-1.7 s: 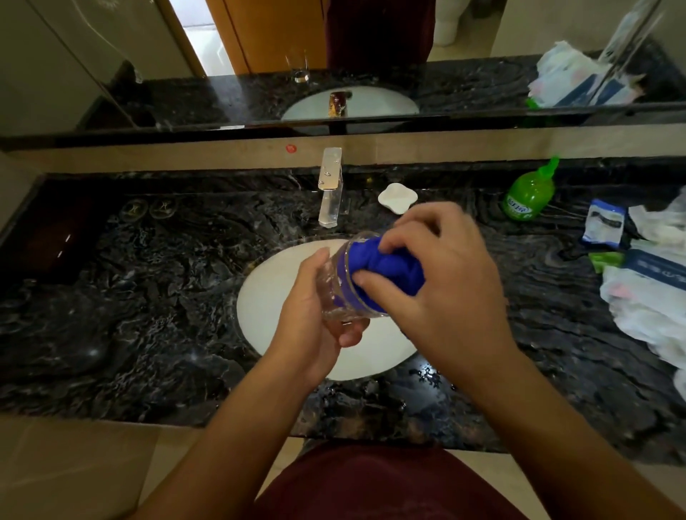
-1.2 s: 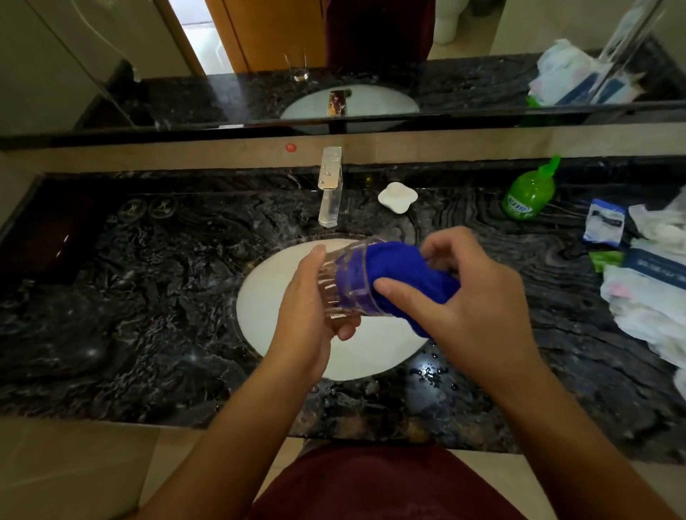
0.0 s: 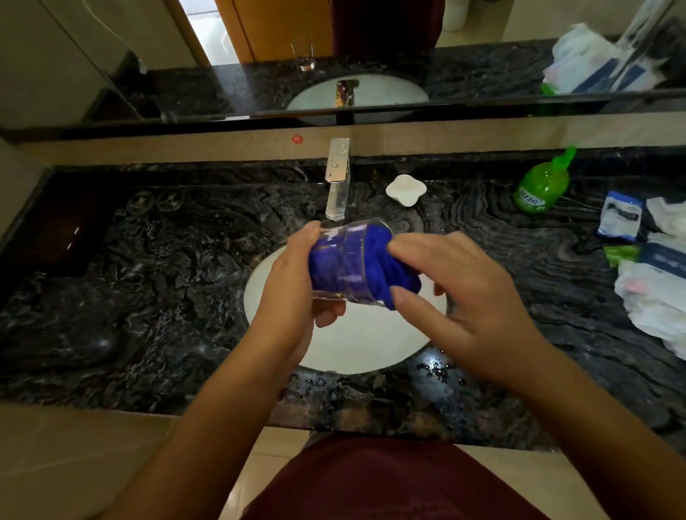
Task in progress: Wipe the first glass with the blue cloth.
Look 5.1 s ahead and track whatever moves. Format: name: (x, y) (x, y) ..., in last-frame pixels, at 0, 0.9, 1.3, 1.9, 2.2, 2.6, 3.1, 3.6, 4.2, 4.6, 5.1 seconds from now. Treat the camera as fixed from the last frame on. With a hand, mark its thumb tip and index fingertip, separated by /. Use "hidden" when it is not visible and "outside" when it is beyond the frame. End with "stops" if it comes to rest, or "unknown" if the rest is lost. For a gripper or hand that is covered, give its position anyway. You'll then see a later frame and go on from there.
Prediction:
faceted clear glass: (348, 264) (372, 276) (364, 276) (359, 283) (372, 289) (360, 288) (366, 273) (354, 257) (329, 245) (342, 260) (339, 263)
blue cloth: (364, 264) (376, 279) (364, 276) (359, 284) (373, 291) (360, 290) (366, 273) (360, 252) (372, 238) (386, 252) (370, 251)
left hand: (314, 226)/(340, 246) (334, 234)/(356, 236) (340, 236)/(362, 266) (327, 237)/(348, 263) (338, 240)/(360, 247) (337, 238)/(364, 277) (329, 220)/(348, 239) (310, 217)/(344, 236) (298, 207)/(336, 233) (310, 220)/(350, 248) (305, 226)/(348, 250)
right hand: (398, 286)/(385, 251) (394, 269)/(380, 293) (398, 288)/(400, 240) (371, 286)/(369, 266) (393, 280)/(376, 296) (401, 314)/(383, 264) (378, 251)/(370, 297) (366, 265)/(366, 238) (394, 251)/(383, 216) (396, 264)/(388, 224) (375, 263)/(369, 231)

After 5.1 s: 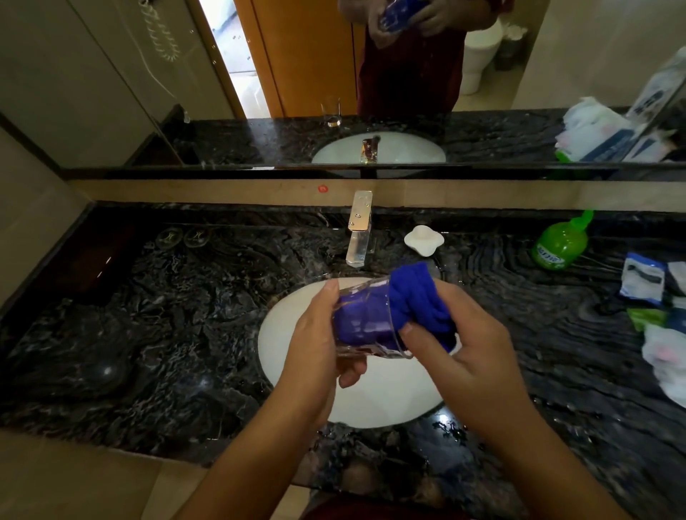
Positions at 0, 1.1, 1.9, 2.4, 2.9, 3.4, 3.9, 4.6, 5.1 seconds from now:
faceted clear glass: (367, 318) (362, 321) (372, 303) (375, 314) (374, 311) (373, 318) (370, 303) (418, 328) (397, 316)
blue cloth: (399, 310) (380, 322) (403, 296) (457, 324) (414, 301) (457, 360) (459, 295) (435, 286) (439, 295)
left hand: (335, 279)/(377, 307) (325, 290)/(340, 287) (334, 266)/(361, 286) (348, 282)/(383, 311) (342, 275)/(375, 304) (344, 273)/(373, 287) (345, 274)/(383, 292) (366, 292)/(371, 308) (425, 341)/(377, 270)
right hand: (404, 322)/(398, 290) (381, 303)/(405, 333) (401, 312)/(392, 302) (479, 343)/(462, 331) (414, 318)/(408, 310) (468, 372)/(456, 352) (466, 317)/(453, 278) (399, 365)/(423, 281) (388, 349)/(412, 287)

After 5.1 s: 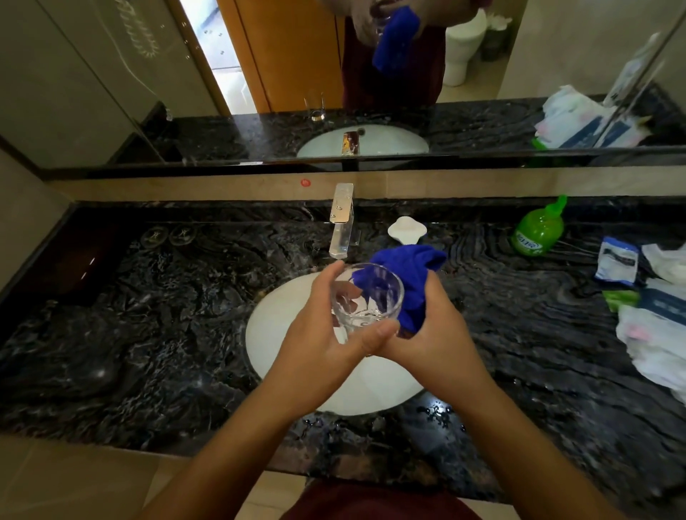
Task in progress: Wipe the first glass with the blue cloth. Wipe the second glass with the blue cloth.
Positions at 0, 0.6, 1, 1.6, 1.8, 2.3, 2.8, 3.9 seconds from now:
faceted clear glass: (367, 300) (234, 319) (59, 351) (65, 364) (72, 365) (78, 370) (89, 371) (89, 371)
blue cloth: (407, 279) (299, 286) (216, 303) (157, 318) (157, 319) (154, 323) (143, 321) (296, 372)
left hand: (391, 322)/(348, 258) (241, 319)/(229, 281) (91, 361)/(57, 333) (90, 368)/(57, 354) (94, 371)/(63, 356) (101, 375)/(70, 360) (83, 356)/(59, 334) (233, 448)/(232, 402)
right hand: (358, 332)/(382, 272) (295, 281)/(294, 277) (233, 314)/(202, 294) (177, 328)/(140, 315) (172, 329)/(146, 320) (167, 333)/(144, 324) (147, 329)/(142, 322) (298, 379)/(299, 365)

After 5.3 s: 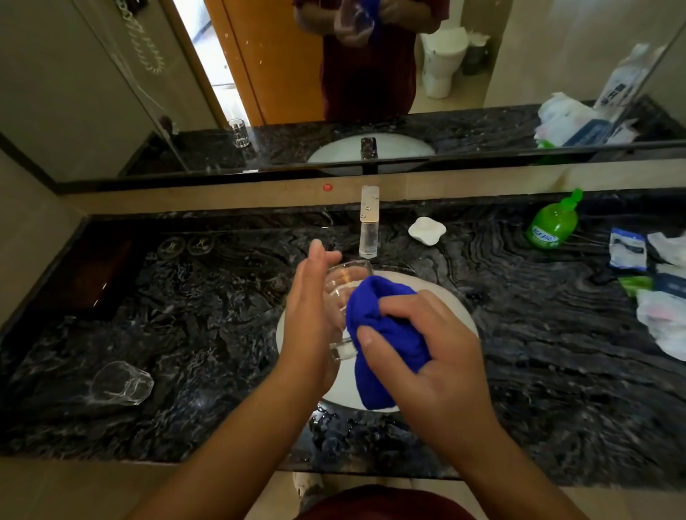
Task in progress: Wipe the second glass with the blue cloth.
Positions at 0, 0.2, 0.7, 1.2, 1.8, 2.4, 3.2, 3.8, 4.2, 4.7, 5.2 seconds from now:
blue cloth: (384, 332) (391, 305) (376, 304) (385, 301) (424, 301) (421, 286) (403, 294) (447, 248) (402, 270) (417, 275) (349, 273)
smooth straight clear glass: (347, 308) (361, 332) (345, 318) (351, 296) (387, 317) (376, 276) (373, 266) (424, 285) (383, 251) (368, 264) (334, 300)
left hand: (324, 243)/(347, 261) (355, 270)/(381, 280) (339, 252)/(359, 260) (321, 227)/(335, 236) (394, 271)/(387, 319) (344, 237)/(373, 248) (321, 241)/(348, 268) (377, 251)/(423, 280) (340, 244)/(378, 260) (319, 252)/(371, 267) (299, 244)/(367, 263)
right hand: (366, 331)/(365, 313) (376, 265)/(378, 259) (358, 265)/(371, 258) (377, 262)/(371, 255) (409, 265)/(407, 254) (438, 278)/(406, 253) (423, 284)/(386, 257) (458, 255)/(432, 258) (435, 245)/(383, 234) (385, 282)/(407, 254) (332, 293)/(341, 276)

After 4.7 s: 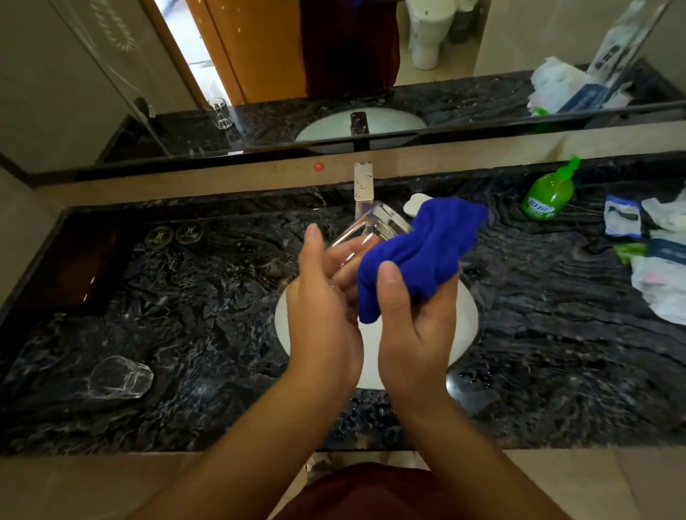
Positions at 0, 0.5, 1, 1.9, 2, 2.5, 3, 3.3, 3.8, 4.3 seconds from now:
blue cloth: (424, 252) (352, 253) (384, 250) (413, 257) (404, 262) (423, 271) (452, 258) (429, 297) (393, 311) (409, 280)
smooth straight clear glass: (370, 243) (337, 283) (385, 314) (369, 306) (355, 287) (403, 314) (404, 311) (414, 308) (383, 292) (366, 272)
left hand: (318, 233)/(373, 246) (297, 225)/(369, 242) (292, 239)/(376, 304) (338, 263)/(361, 300) (329, 260)/(347, 292) (374, 257)/(394, 313) (380, 257)/(412, 306) (379, 241)/(389, 305) (358, 226)/(352, 221) (408, 316)/(332, 234)
right hand: (391, 262)/(413, 230) (335, 276)/(342, 257) (386, 234)/(377, 249) (414, 236)/(404, 255) (395, 266)/(390, 269) (428, 238)/(406, 241) (452, 251)/(433, 252) (430, 252)/(392, 263) (399, 268)/(376, 260) (404, 270)/(394, 244)

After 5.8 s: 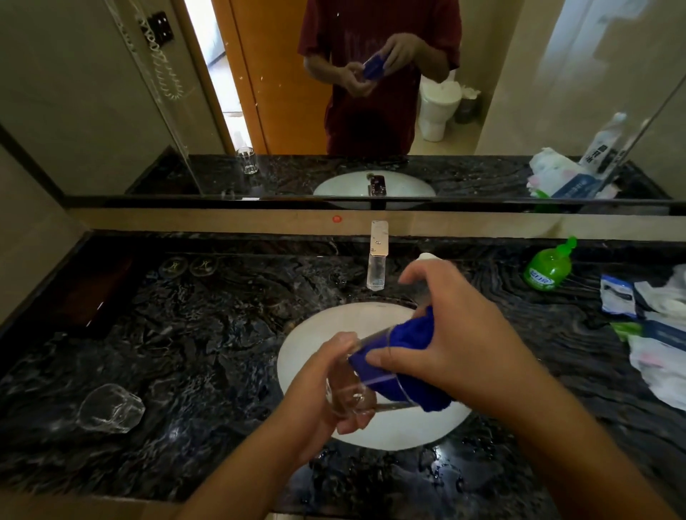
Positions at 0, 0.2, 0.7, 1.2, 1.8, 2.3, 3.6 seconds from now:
blue cloth: (405, 359) (401, 363) (394, 354) (370, 365) (367, 393) (381, 372) (376, 277)
smooth straight clear glass: (373, 375) (372, 372) (364, 362) (346, 366) (361, 387) (361, 364) (333, 311)
left hand: (357, 336)/(377, 361) (359, 337)/(372, 356) (350, 325)/(371, 352) (347, 327)/(375, 356) (349, 336)/(354, 365) (344, 325)/(347, 341) (307, 274)/(331, 307)
right hand: (365, 360)/(391, 276) (370, 374)/(379, 302) (381, 367)/(411, 334) (402, 387)/(376, 341) (373, 386)/(362, 362) (399, 355)/(378, 344) (415, 259)/(392, 240)

